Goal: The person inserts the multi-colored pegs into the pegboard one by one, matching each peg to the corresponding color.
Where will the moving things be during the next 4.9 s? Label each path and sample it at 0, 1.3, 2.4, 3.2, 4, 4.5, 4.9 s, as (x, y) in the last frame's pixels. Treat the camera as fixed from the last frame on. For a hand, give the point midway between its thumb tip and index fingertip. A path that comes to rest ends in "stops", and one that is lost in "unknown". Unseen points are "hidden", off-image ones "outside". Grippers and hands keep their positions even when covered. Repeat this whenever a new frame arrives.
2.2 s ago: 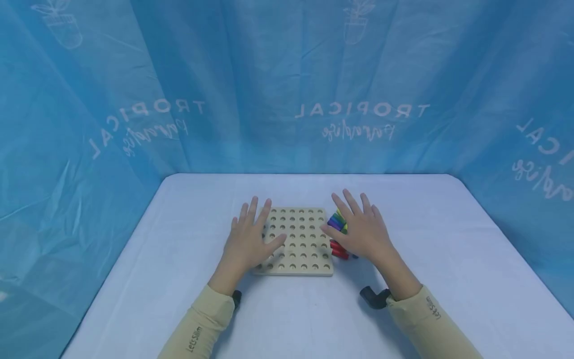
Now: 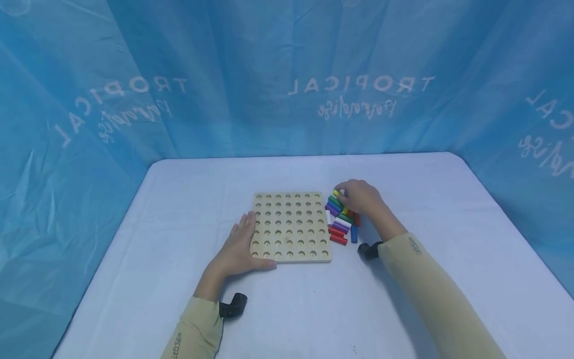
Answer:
yellow peg: (337, 193) (337, 181) (309, 187) stops
right hand: (338, 194) (337, 184) (310, 190) (309, 194) (340, 193) (347, 203) (346, 203)

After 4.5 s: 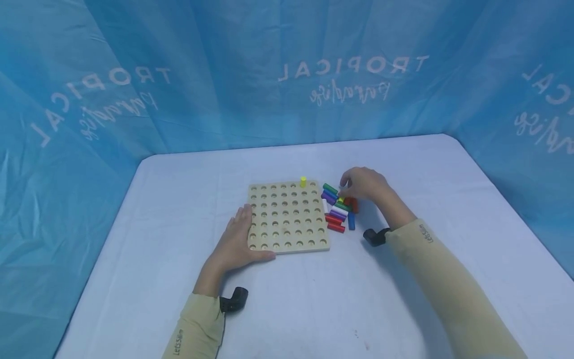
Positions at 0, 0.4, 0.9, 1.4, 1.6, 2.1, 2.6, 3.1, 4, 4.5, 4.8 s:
yellow peg: (342, 199) (342, 199) (346, 197) (346, 190) (347, 186) (348, 181) (343, 173) (338, 169) (315, 175) stops
right hand: (342, 192) (342, 191) (346, 191) (346, 195) (348, 196) (348, 187) (344, 175) (339, 171) (315, 176) stops

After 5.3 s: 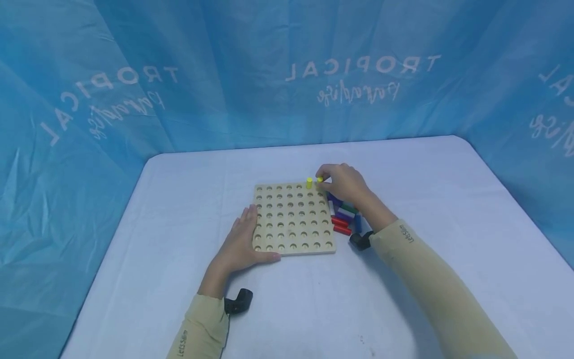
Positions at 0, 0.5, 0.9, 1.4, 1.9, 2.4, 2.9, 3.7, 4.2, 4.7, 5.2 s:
green peg: (335, 189) (335, 189) (335, 189) (335, 189) (335, 189) (335, 189) (334, 187) (334, 186) (336, 184) (336, 181) (334, 177)
right hand: (318, 183) (318, 184) (319, 182) (325, 181) (334, 179) (337, 186) (337, 189) (336, 190) (337, 188) (336, 185) (334, 180)

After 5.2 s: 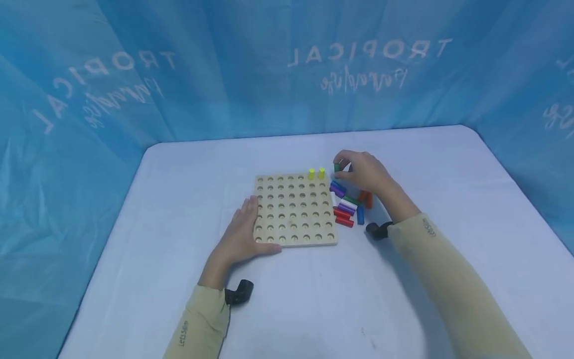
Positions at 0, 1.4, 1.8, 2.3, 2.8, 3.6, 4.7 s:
green peg: (337, 169) (316, 177) (314, 178) (313, 179) stops
right hand: (337, 172) (315, 179) (313, 180) (311, 182) (311, 183) (311, 184) (340, 190)

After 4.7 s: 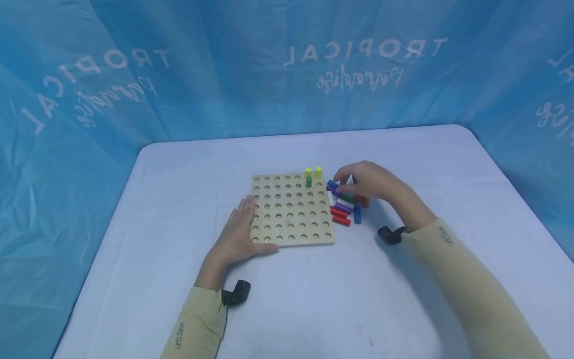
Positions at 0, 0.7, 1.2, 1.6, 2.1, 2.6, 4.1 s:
green peg: (348, 199) (345, 199) (345, 199) (344, 196) (345, 188) (341, 175) (327, 176)
right hand: (337, 189) (347, 200) (347, 202) (345, 200) (345, 192) (341, 180) (328, 180)

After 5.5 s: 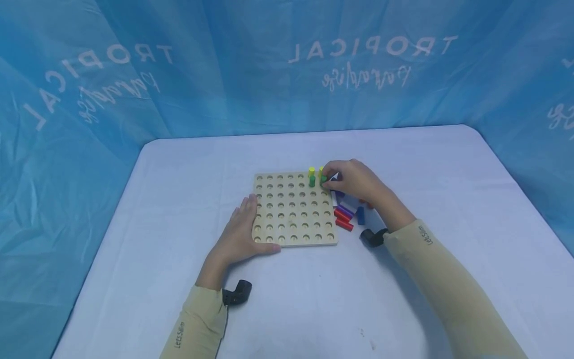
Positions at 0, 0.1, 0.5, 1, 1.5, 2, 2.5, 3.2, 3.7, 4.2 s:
blue peg: (338, 184) (338, 184) (338, 184) (336, 181) (338, 180) (341, 181) (339, 176) (338, 171) (332, 172) (325, 175)
right hand: (323, 183) (323, 183) (331, 174) (338, 180) (338, 183) (341, 186) (339, 182) (337, 176) (332, 175) (323, 179)

